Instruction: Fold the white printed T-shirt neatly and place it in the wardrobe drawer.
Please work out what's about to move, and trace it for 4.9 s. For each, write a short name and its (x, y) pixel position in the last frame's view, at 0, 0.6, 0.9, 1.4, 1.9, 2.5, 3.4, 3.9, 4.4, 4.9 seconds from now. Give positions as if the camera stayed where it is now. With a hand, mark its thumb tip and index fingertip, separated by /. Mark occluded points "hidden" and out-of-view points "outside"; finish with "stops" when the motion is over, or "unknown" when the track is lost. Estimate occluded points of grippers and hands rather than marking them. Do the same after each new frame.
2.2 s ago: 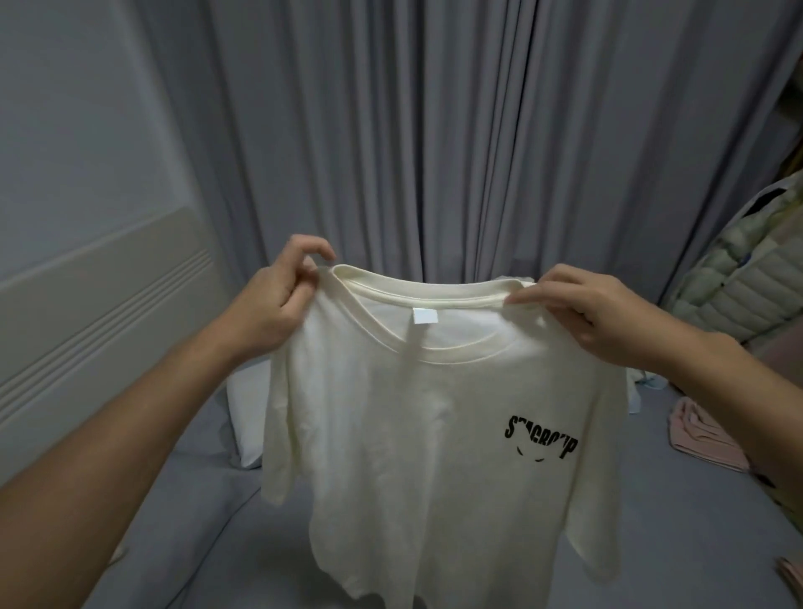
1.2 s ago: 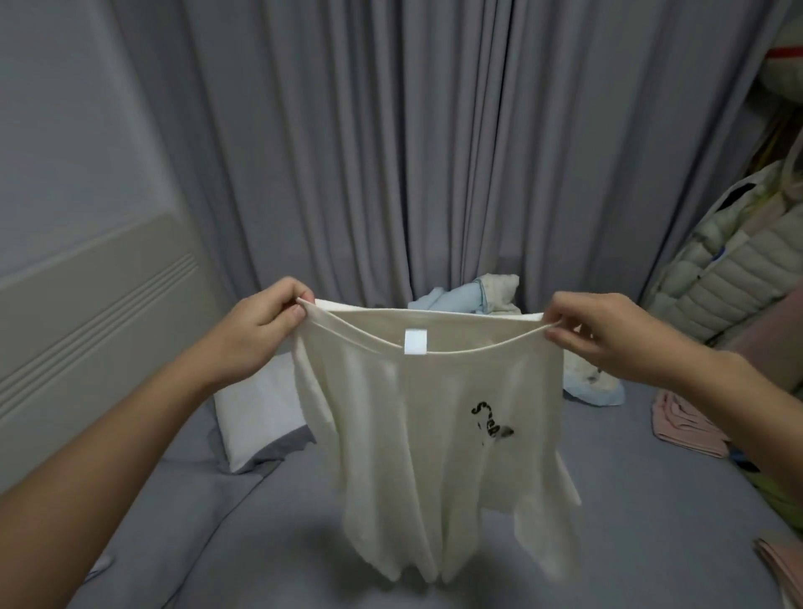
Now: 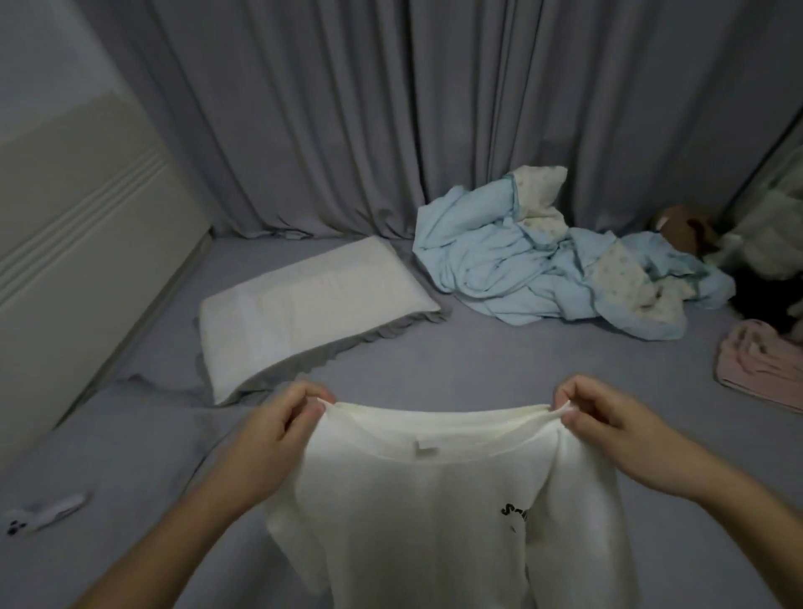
white printed T-shirt: (439, 552) (443, 486) (442, 516) (437, 519) (436, 533) (431, 552) (432, 550) (431, 551) (443, 566) (454, 551)
left hand: (318, 404)/(333, 410) (437, 461)/(429, 436) (413, 607)/(409, 577) outside outside outside outside outside (551, 588)/(521, 570) (522, 588)/(516, 596)
right hand: (558, 412)/(558, 419) (467, 473)/(473, 443) (478, 602)/(484, 578) outside outside outside outside outside (563, 556)/(558, 565) (597, 442)/(594, 439)

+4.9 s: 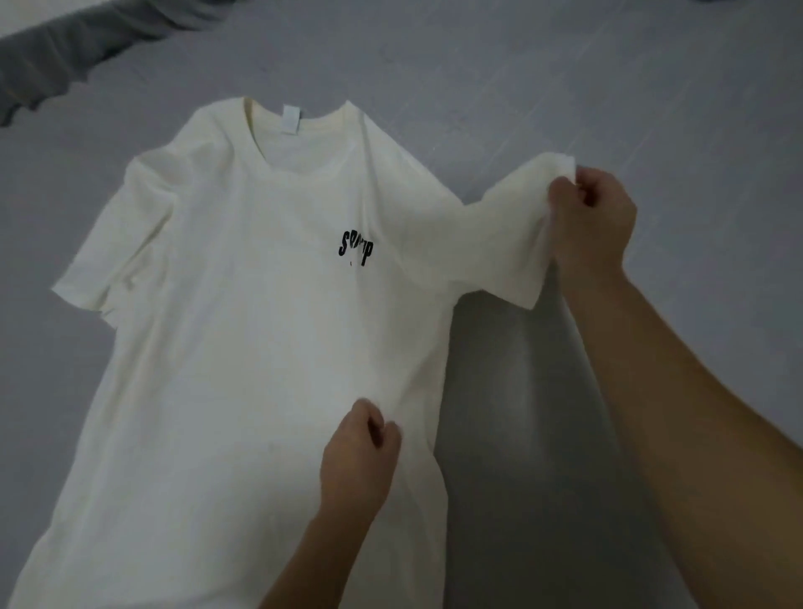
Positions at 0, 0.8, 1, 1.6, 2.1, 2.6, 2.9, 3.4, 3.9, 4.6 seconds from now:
white printed T-shirt: (263, 389) (267, 370) (286, 364) (292, 343) (288, 365) (289, 370) (305, 376) (286, 380) (302, 376) (289, 366)
left hand: (393, 421)/(379, 435) (416, 319)/(424, 316) (435, 175)/(446, 152) (462, 160)/(469, 143) (344, 246)/(332, 211) (322, 242)/(306, 205) (324, 246)/(311, 207) (144, 220)/(126, 197) (109, 256)/(85, 260) (219, 199)/(216, 162)
right hand: (559, 187)/(554, 182) (532, 245)/(531, 252) (551, 284)/(542, 288) (583, 226)/(578, 238) (351, 272)/(357, 227) (380, 217)/(418, 174) (476, 259)/(512, 222) (264, 260)/(283, 214) (272, 263)/(286, 214) (275, 262)/(287, 213)

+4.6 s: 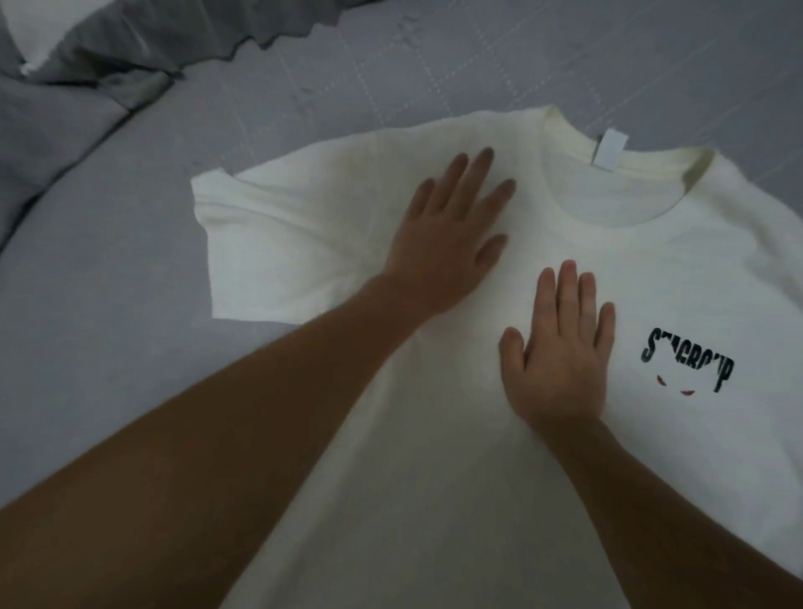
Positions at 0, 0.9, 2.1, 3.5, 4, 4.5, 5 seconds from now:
white printed T-shirt: (527, 483) (523, 482) (506, 497) (522, 590) outside (519, 555) (516, 546)
left hand: (494, 237)/(496, 184) (425, 373)/(409, 317) outside outside outside outside outside
right hand: (520, 328)/(560, 272) (517, 330)/(554, 273) outside outside outside outside outside

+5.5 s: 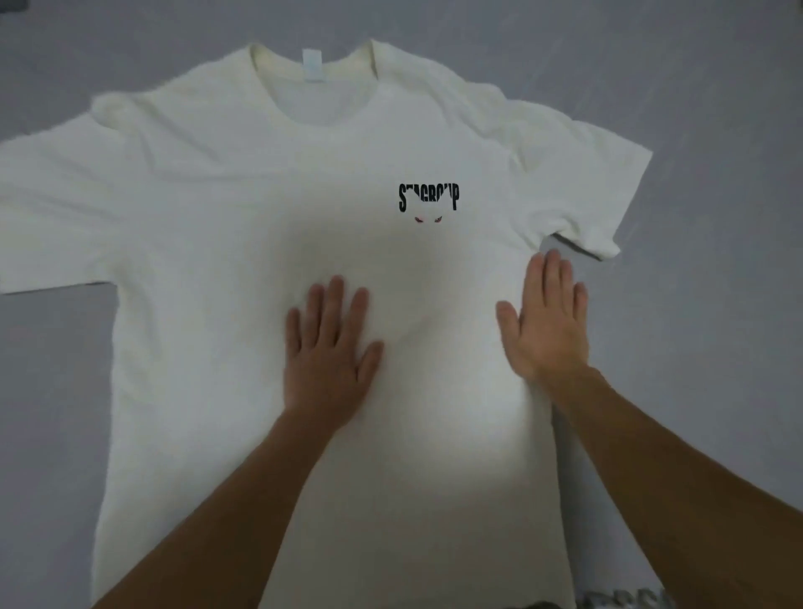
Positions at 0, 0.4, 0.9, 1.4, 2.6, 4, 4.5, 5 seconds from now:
white printed T-shirt: (333, 345) (345, 334) (347, 325) (330, 352) (311, 351) stops
left hand: (372, 345)/(355, 295) (385, 345)/(379, 315) (539, 446)/(526, 420) (521, 488)/(508, 497) (510, 555)/(509, 561) (489, 517)/(475, 457) (472, 605)/(465, 583) (195, 543)/(193, 520)
right hand: (507, 302)/(545, 262) (627, 191)/(602, 212) (585, 145)/(578, 145) (493, 234)/(484, 228) (493, 522)/(494, 510) (513, 456)/(518, 414) (424, 423)/(442, 356) outside/(376, 526)

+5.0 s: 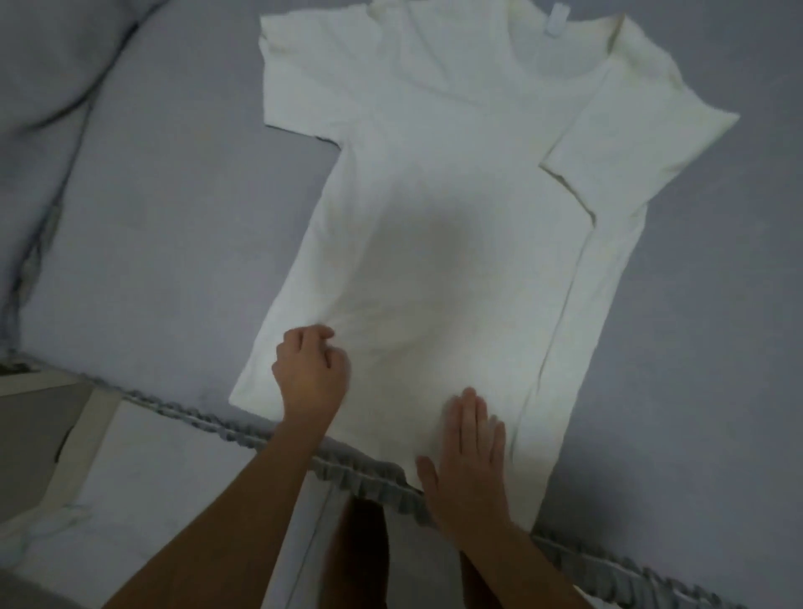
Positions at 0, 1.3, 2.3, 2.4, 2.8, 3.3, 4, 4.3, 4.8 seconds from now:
white printed T-shirt: (458, 251) (466, 251) (470, 249) (468, 246) (481, 245) (478, 266) (504, 233) (501, 235) (489, 255)
left hand: (329, 352)/(329, 338) (319, 402)/(322, 380) (304, 399)/(288, 400) (301, 407)/(292, 404) (336, 314)/(334, 288) (460, 170)/(448, 119) (523, 157)/(531, 121) (533, 154)/(540, 116) (503, 228)/(513, 196)
right hand: (419, 459)/(456, 405) (476, 132)/(475, 126) (365, 297)/(371, 317) (344, 330)/(343, 346) (398, 317)/(397, 335) (561, 207)/(589, 180) (533, 197)/(561, 144) (548, 161)/(573, 127) (515, 228)/(543, 192)

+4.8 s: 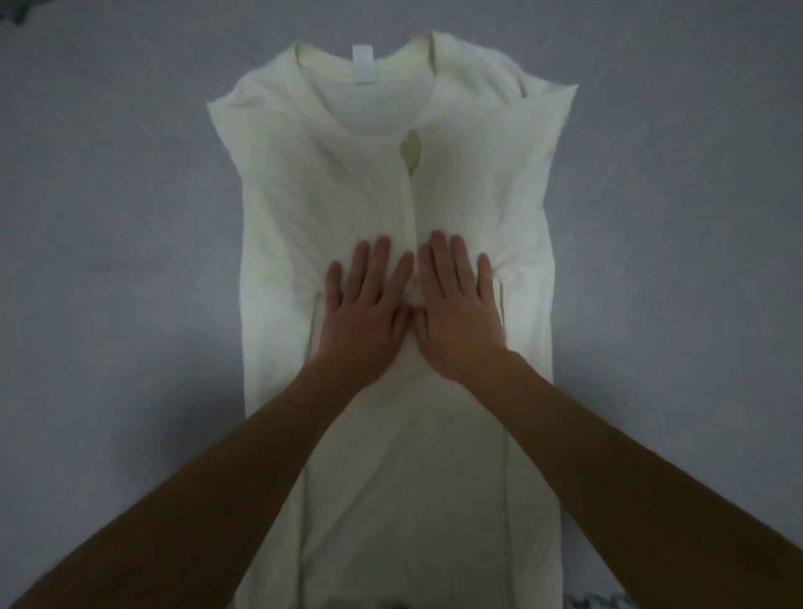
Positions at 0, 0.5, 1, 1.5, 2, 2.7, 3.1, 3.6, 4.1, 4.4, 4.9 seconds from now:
white printed T-shirt: (401, 345) (401, 345) (404, 377) (413, 427) (398, 281) (400, 282) (399, 282) (399, 269) (402, 368) (407, 365) (408, 380)
left hand: (404, 307)/(401, 262) (277, 524)/(251, 498) outside outside (242, 334)/(240, 341) (256, 277)/(225, 245) (263, 136)/(260, 138) (194, 122)/(192, 112) (248, 431)/(235, 396) (219, 379)/(218, 389) (259, 403)/(226, 362)
right hand: (417, 303)/(430, 249) (527, 528)/(535, 501) (552, 597)/outside (651, 583)/(630, 568) (551, 314)/(554, 325) (558, 251)/(556, 261) (527, 125)/(527, 141) (596, 98)/(600, 106) (566, 398)/(566, 386) (601, 367)/(604, 355) (564, 391)/(597, 358)

